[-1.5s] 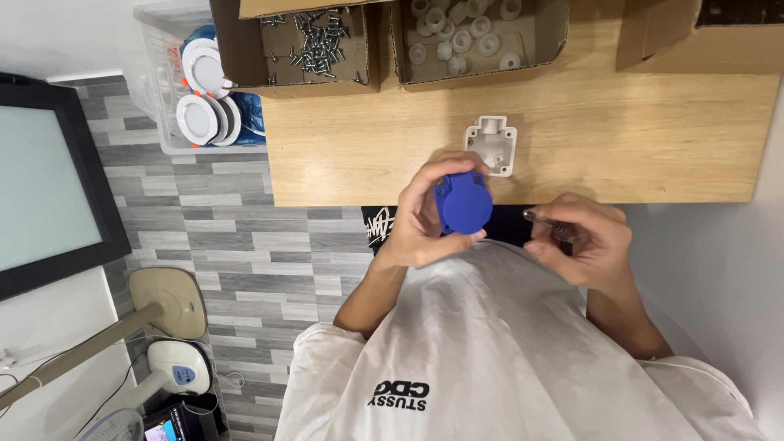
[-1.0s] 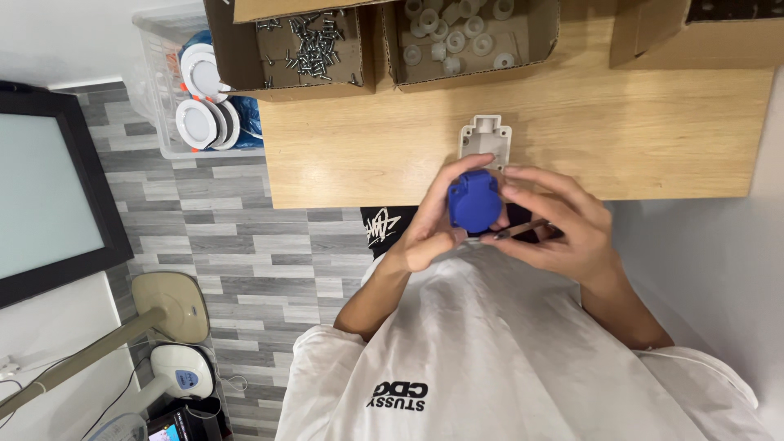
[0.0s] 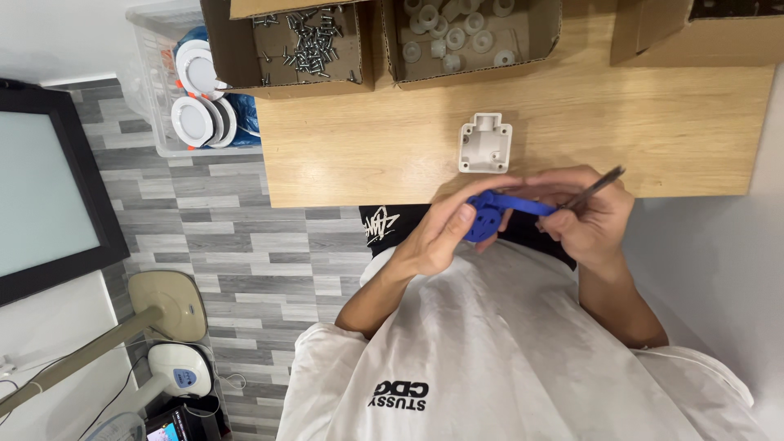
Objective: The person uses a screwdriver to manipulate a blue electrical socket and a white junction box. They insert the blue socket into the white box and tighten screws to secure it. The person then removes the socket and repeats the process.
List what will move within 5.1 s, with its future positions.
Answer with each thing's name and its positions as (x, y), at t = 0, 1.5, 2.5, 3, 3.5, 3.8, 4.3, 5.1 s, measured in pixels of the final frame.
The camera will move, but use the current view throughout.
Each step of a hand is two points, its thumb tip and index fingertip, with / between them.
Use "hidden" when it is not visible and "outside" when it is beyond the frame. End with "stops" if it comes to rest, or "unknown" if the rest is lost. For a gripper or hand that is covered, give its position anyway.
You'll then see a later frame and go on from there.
metal screwdriver shaft: (593, 190) (543, 232) (622, 222) (620, 212) (602, 214) (587, 210) (601, 214) (591, 217)
left hand: (468, 205)/(516, 180) (483, 232)/(501, 169) (504, 235)/(501, 182) (509, 234)/(497, 180) (497, 225)/(494, 186) (490, 219)/(500, 204) (504, 236)/(496, 175) (494, 220)/(486, 173)
right hand: (551, 216)/(533, 178) (500, 252)/(516, 191) (526, 223)/(526, 200) (529, 214)/(530, 185) (524, 222)/(523, 185) (523, 217)/(519, 190) (521, 220)/(522, 185) (510, 225)/(513, 197)

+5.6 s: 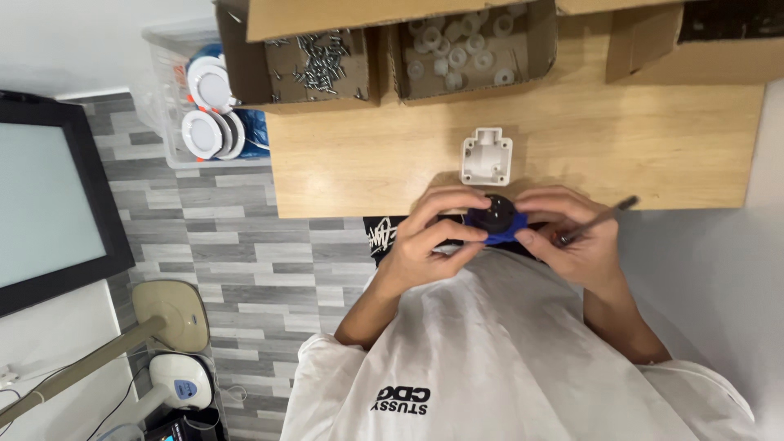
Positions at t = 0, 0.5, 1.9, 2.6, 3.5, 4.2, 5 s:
orange and black screwdriver handle: (557, 236) (572, 244) (561, 270) (432, 179) (462, 218) (450, 190) (450, 178)
metal screwdriver shaft: (600, 219) (614, 233) (698, 254) (665, 218) (586, 204) (557, 194) (557, 222)
left hand: (491, 233)/(487, 232) (483, 237)/(494, 211) (560, 289)/(569, 260) (483, 194)/(448, 171) (491, 200)/(471, 202) (500, 206)/(463, 184) (503, 192)/(464, 172)
right hand: (517, 228)/(519, 203) (537, 236)/(528, 217) (667, 264)/(575, 259) (617, 199)/(615, 190) (548, 181)/(532, 160) (495, 207)/(521, 154) (511, 200)/(514, 183)

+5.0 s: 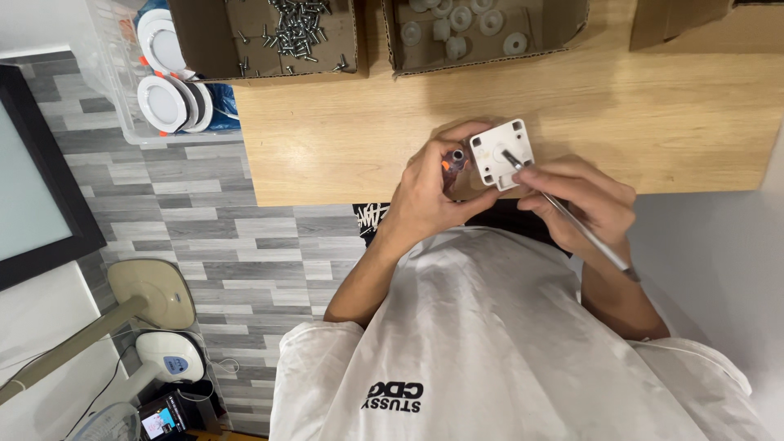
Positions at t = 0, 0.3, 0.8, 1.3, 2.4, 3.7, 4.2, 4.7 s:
metal screwdriver shaft: (571, 217) (611, 188) (608, 184) (607, 184) (607, 186) (602, 195) (604, 198) (611, 195)
right hand: (520, 191)/(525, 172) (531, 186)/(512, 166) (517, 184)/(513, 164) (509, 178)/(510, 164) (512, 169)/(512, 170) (509, 170)/(511, 175) (511, 172)/(510, 174) (517, 170)/(516, 174)

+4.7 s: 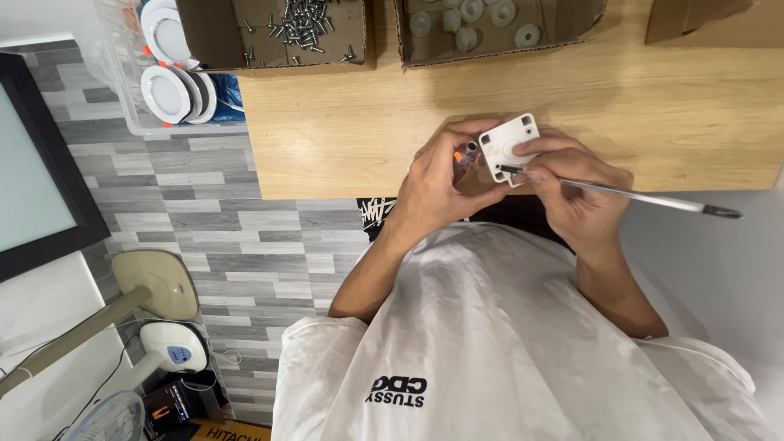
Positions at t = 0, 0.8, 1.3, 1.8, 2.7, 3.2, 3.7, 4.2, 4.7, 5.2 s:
white junction box: (510, 148) (513, 149) (512, 149) (510, 147) (512, 152) (512, 155) (516, 157) (515, 166) stops
orange and black screwdriver handle: (464, 156) (466, 156) (467, 159) (468, 155) (471, 159) (471, 157) (472, 150) (454, 190) (507, 261) (510, 282)
metal screwdriver shaft: (621, 192) (647, 176) (623, 193) (612, 190) (623, 192) (633, 187) (630, 179) (683, 220) (684, 280) (694, 298)
left hand: (525, 174)/(483, 150) (519, 176)/(481, 151) (520, 175)/(480, 154) (519, 175)/(480, 152) (520, 176)/(481, 154) (520, 178)/(482, 154) (512, 187)/(480, 149) (515, 214)/(473, 175) (542, 273)/(526, 242) (542, 290)/(532, 267)
right hand: (525, 165)/(524, 170) (544, 139)/(550, 138) (535, 138)/(541, 138) (531, 138)/(535, 140) (538, 134)/(539, 138) (540, 135)/(542, 139) (543, 139)/(546, 142) (620, 195)/(600, 184) (607, 269)/(584, 248) (592, 280)/(599, 271)

